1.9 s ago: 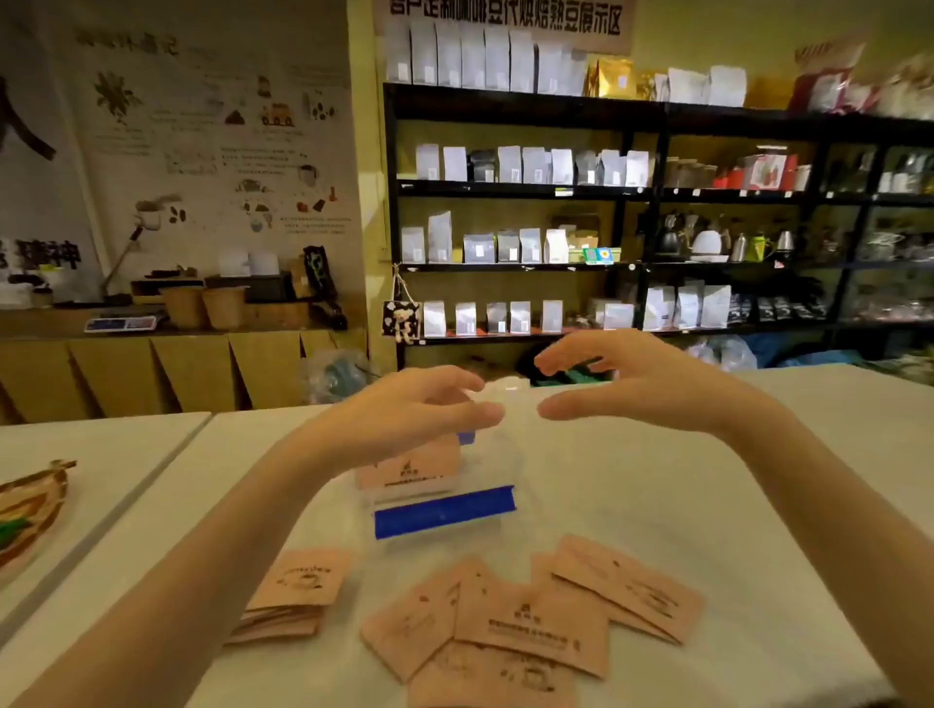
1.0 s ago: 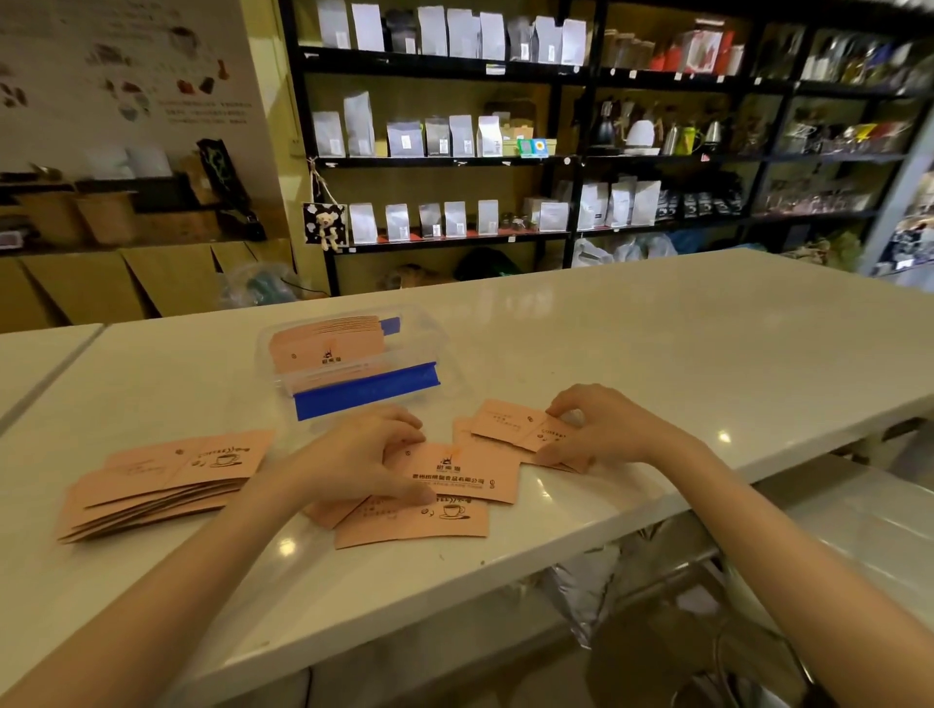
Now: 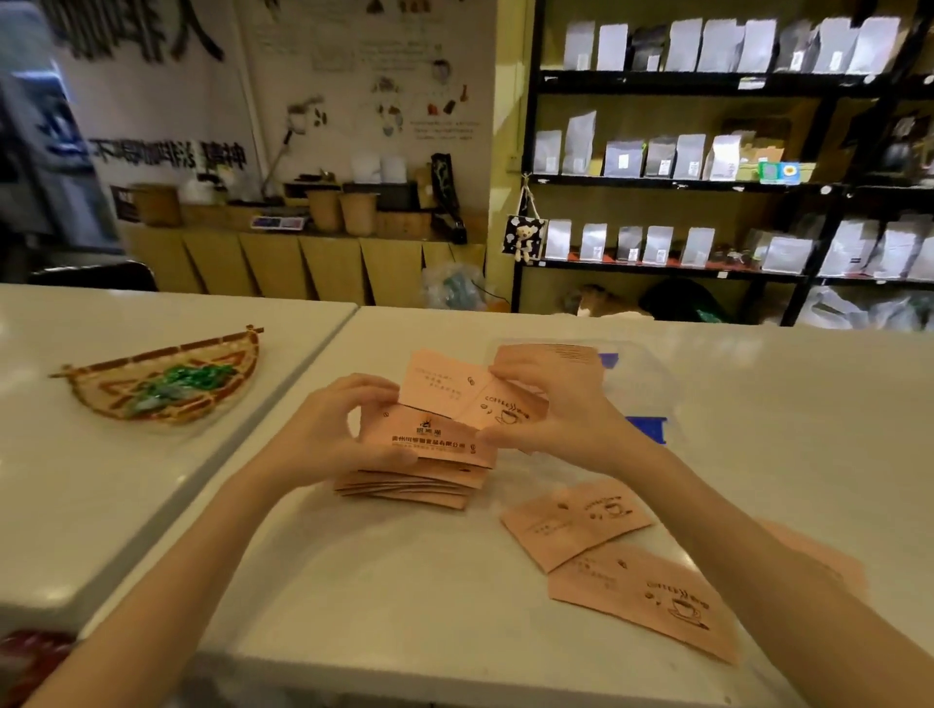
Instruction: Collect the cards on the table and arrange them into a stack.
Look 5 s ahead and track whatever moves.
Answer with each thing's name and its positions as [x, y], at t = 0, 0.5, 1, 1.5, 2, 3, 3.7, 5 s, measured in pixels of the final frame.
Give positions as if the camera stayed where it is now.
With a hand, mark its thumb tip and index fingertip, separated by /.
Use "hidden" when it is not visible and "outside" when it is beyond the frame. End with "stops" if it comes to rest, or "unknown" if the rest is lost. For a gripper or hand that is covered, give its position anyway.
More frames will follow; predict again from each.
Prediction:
brown card with coffee cup drawing: [470, 396] [424, 449] [414, 450] [414, 450] [414, 450] hidden hidden hidden
brown card with coffee cup drawing: [578, 521] [578, 521] [578, 521] [593, 521] [589, 492] [415, 447] stops
brown card with coffee cup drawing: [644, 596] [644, 596] [644, 596] [637, 589] [644, 554] hidden hidden hidden
brown card with coffee cup drawing: [814, 559] [814, 559] [814, 559] [814, 559] [814, 559] [814, 559] [814, 559] [697, 406]
left hand: [432, 461]/[412, 390] [408, 489]/[387, 393] [585, 534]/[575, 440] [609, 572]/[586, 469] [604, 528]/[579, 406] [404, 480]/[375, 385] [670, 461]/[654, 367] [645, 422]/[647, 373]
right hand: [476, 431]/[481, 360] [428, 478]/[427, 414] [555, 495]/[545, 422] [648, 635]/[633, 531] [653, 590]/[641, 512] [417, 467]/[424, 417] [628, 451]/[620, 384] [706, 440]/[715, 368]

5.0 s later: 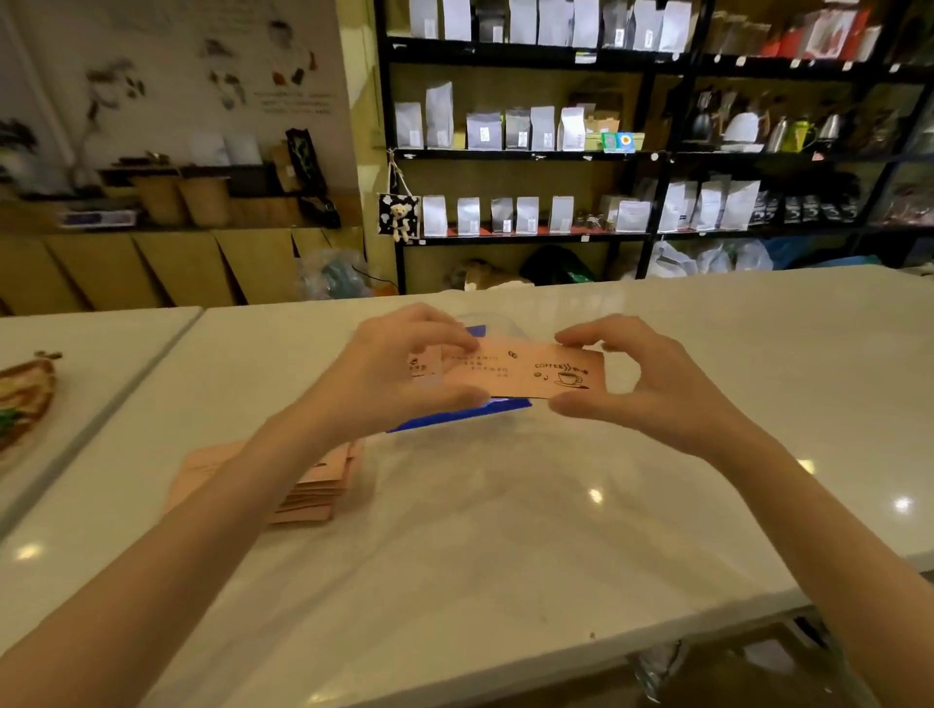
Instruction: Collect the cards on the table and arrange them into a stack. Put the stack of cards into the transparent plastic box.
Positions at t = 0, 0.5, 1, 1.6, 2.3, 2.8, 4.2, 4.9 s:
brown card with coffee cup drawing: [522, 369] [249, 383] [209, 466] hidden hidden hidden hidden hidden
stack of brown cards: [285, 486] [285, 486] [285, 486] [277, 480] [268, 505] [390, 467] stops
left hand: [490, 391]/[490, 342] [240, 414]/[250, 361] [203, 494]/[214, 454] [233, 474]/[244, 445] [221, 529]/[233, 465] [363, 491]/[364, 432] [383, 517]/[372, 428] [362, 505]/[350, 418]
right hand: [546, 398]/[548, 328] [309, 399]/[319, 348] [258, 483]/[274, 441] [273, 463]/[276, 441] [270, 510]/[285, 465] [401, 483]/[395, 422] [406, 522]/[385, 447] [432, 490]/[433, 400]

